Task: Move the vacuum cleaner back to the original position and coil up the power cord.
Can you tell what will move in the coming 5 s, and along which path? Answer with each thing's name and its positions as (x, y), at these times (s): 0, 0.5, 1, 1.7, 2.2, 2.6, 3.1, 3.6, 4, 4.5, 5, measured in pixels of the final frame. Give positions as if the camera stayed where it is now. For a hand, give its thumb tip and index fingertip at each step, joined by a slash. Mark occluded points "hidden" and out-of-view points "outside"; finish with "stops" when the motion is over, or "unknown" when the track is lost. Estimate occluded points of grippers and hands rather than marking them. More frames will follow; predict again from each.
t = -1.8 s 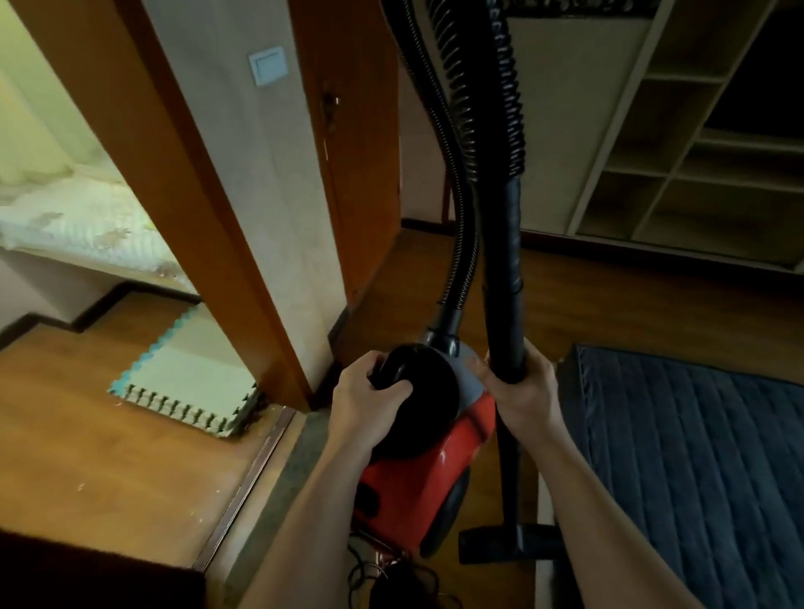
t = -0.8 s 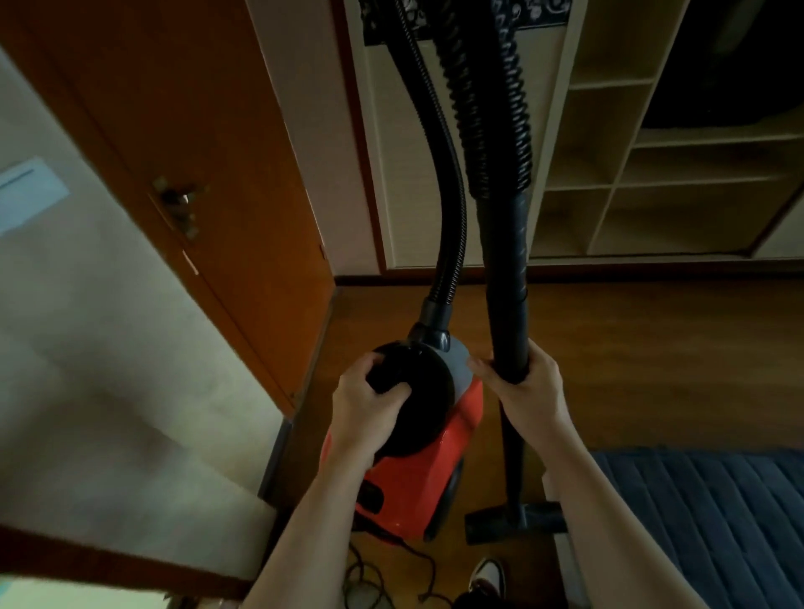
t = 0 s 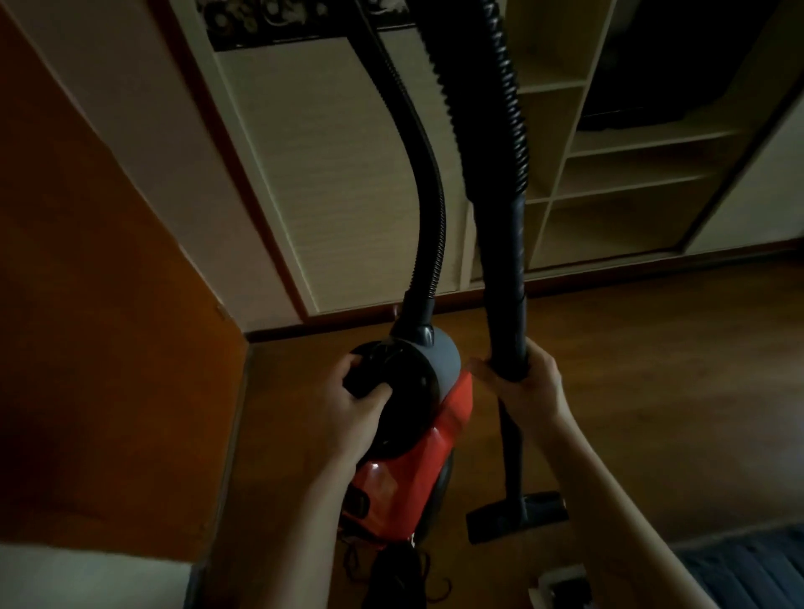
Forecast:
red and black canister vacuum cleaner: (404, 446) (434, 276) (559, 258) (748, 199) (774, 150) outside outside outside outside outside outside
black vacuum wand with hose and floor nozzle: (506, 314) (579, 212) (716, 220) outside outside outside outside outside outside outside outside
black power cord: (396, 571) (399, 330) (518, 298) (721, 231) (737, 168) (777, 142) outside outside outside outside outside
left hand: (389, 386)/(381, 367) (452, 249)/(446, 241) (577, 232)/(579, 221) (757, 177)/(767, 161) (789, 141)/(798, 125) outside outside outside outside outside outside
right hand: (471, 370)/(493, 364) (522, 247)/(543, 253) (651, 240)/(671, 249) outside outside outside outside outside outside outside outside

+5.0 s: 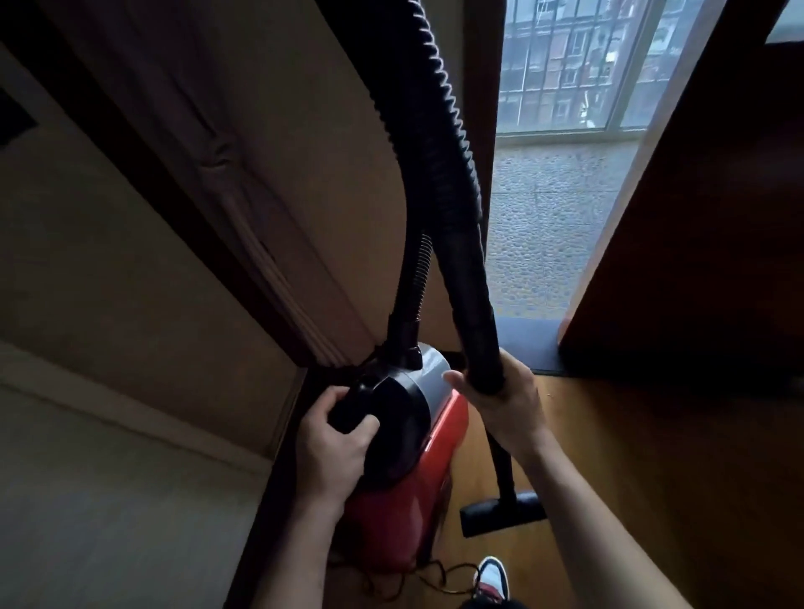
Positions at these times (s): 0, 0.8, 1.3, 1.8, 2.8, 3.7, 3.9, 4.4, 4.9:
red and black canister vacuum cleaner: (397, 467) (352, 419) (382, 430) (394, 431) (399, 435) (396, 444) (399, 443) (398, 435) (396, 432)
black vacuum wand with hose and floor nozzle: (476, 329) (387, 270) (387, 310) (388, 318) (395, 332) (396, 344) stops
black power cord: (421, 578) (374, 526) (375, 507) hidden hidden (422, 488) (420, 491) (425, 483) (428, 503)
left hand: (372, 419)/(368, 405) (338, 371)/(334, 363) (373, 403)/(370, 397) (388, 410)/(386, 408) (391, 419)/(391, 413) (392, 415)/(391, 414) (394, 415)/(394, 414) (394, 406)/(393, 405) (394, 408)/(392, 405)
right hand: (445, 376)/(471, 380) (374, 308)/(391, 308) (378, 326)/(387, 325) (375, 319)/(383, 316) (390, 350)/(394, 350) (390, 357)/(395, 356) (392, 353)/(396, 354) (391, 352)/(395, 357) (389, 352)/(396, 345)

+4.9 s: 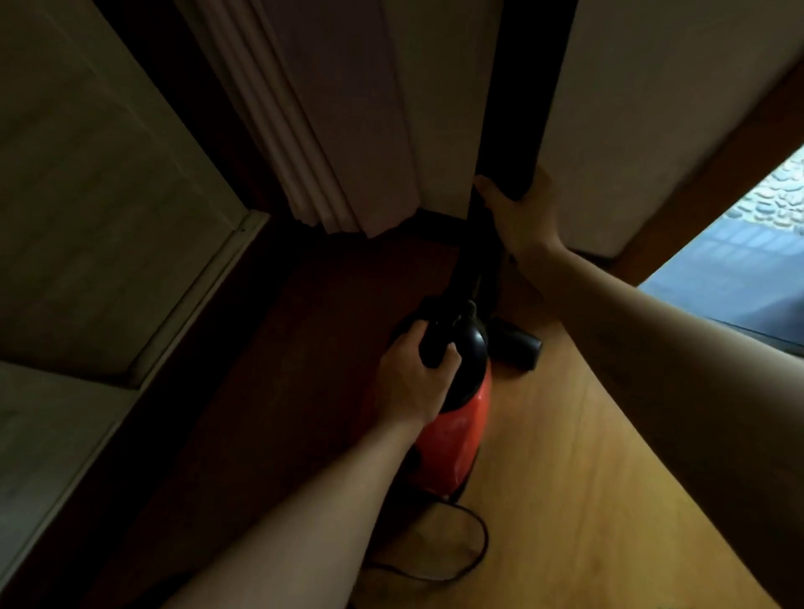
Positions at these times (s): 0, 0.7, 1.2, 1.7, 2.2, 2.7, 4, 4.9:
red and black canister vacuum cleaner: (437, 404) (422, 407) (421, 414) stops
black vacuum wand with hose and floor nozzle: (518, 151) (456, 318) stops
black power cord: (465, 559) (388, 565) (388, 565) (373, 576) (371, 582) (360, 583) (410, 600) (420, 578)
left hand: (452, 345)/(444, 335) (404, 348)/(402, 358) (335, 468)/(330, 439) (345, 480)/(386, 442) (334, 456)/(386, 436) (328, 459)/(385, 434) (338, 452)/(400, 433) (329, 452)/(398, 429)
right hand: (477, 177)/(498, 172) (481, 347)/(515, 299) (427, 519)/(456, 460) (361, 510)/(381, 506) (370, 494)/(355, 495) (353, 478)/(332, 498) (408, 519)/(383, 514) (407, 498)/(404, 503)

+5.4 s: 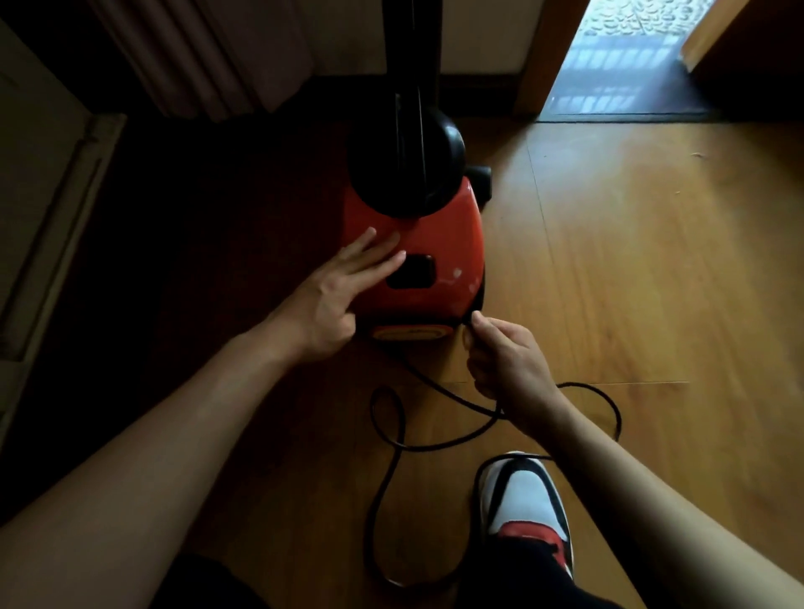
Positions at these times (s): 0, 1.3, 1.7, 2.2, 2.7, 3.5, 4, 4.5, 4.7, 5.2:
black power cord: (471, 434) (460, 429) (461, 434) (447, 462) (415, 455) (451, 424) (449, 436) (459, 440) (446, 442) (445, 427)
right hand: (473, 313)/(469, 344) (485, 328)/(485, 348) (470, 304)/(451, 330) (391, 327)/(374, 330) (358, 334)/(346, 369) (469, 325)/(466, 342) (412, 337)/(397, 337) (375, 333)/(358, 331) (357, 347)/(351, 373) (350, 335)/(343, 373)

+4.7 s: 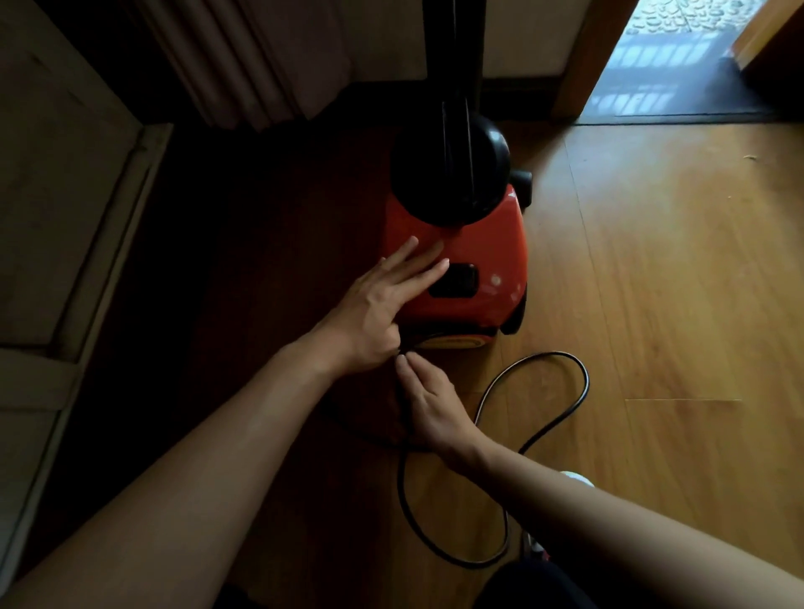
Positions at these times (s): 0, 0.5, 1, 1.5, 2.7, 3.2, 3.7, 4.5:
black power cord: (490, 458) (486, 442) (600, 380) (526, 449) (419, 495) (492, 534) (487, 529) (349, 446)
right hand: (398, 357)/(391, 383) (389, 344)/(382, 383) (515, 354)/(529, 374) (521, 331)/(510, 355) (394, 344)/(391, 376) (502, 340)/(502, 360) (504, 335)/(480, 357) (399, 331)/(381, 375)

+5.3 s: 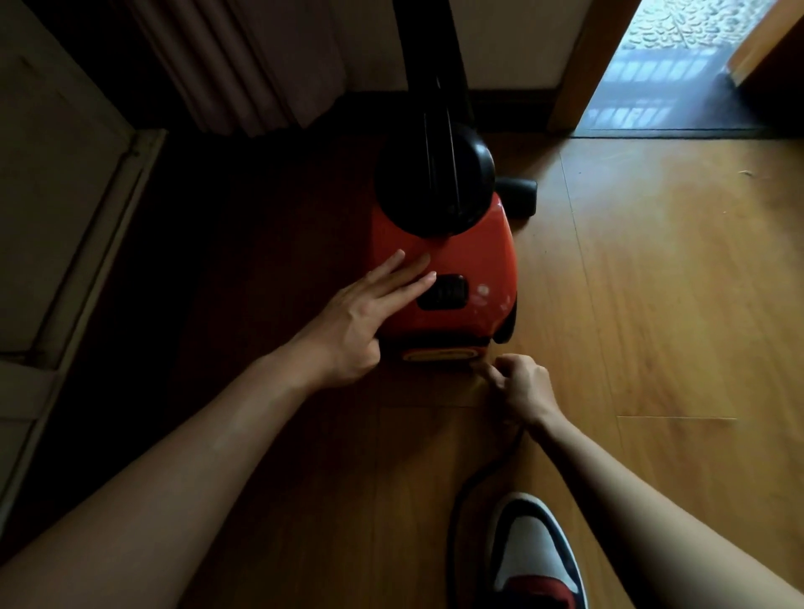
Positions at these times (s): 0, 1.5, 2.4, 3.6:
black power cord: (475, 480) (419, 486) (397, 484) (494, 344)
right hand: (478, 361)/(495, 388) (412, 358)/(393, 368) (386, 364)/(381, 401) (510, 348)/(511, 341)

